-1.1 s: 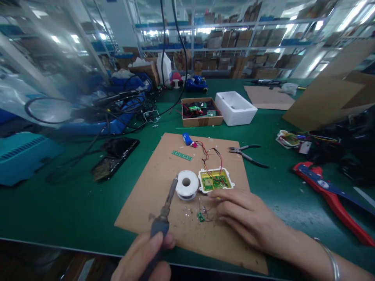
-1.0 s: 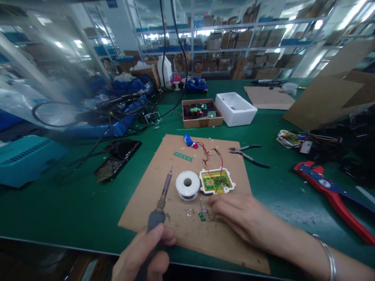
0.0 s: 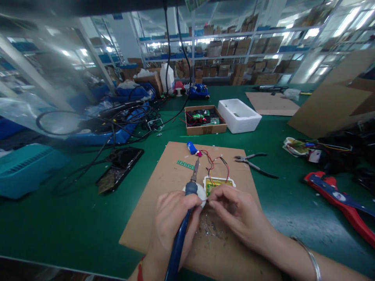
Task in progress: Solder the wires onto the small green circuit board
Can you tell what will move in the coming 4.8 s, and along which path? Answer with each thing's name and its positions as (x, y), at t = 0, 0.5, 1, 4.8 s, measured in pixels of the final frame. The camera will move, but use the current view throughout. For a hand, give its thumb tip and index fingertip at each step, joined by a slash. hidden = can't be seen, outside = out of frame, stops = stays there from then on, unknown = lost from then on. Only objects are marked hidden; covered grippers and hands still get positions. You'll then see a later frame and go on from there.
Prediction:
small green circuit board: (207, 201) (199, 202) stops
left hand: (197, 206)/(202, 205) (192, 204)/(194, 195) (192, 205)/(194, 197) unknown
right hand: (213, 202)/(211, 207) (207, 199)/(206, 206) stops

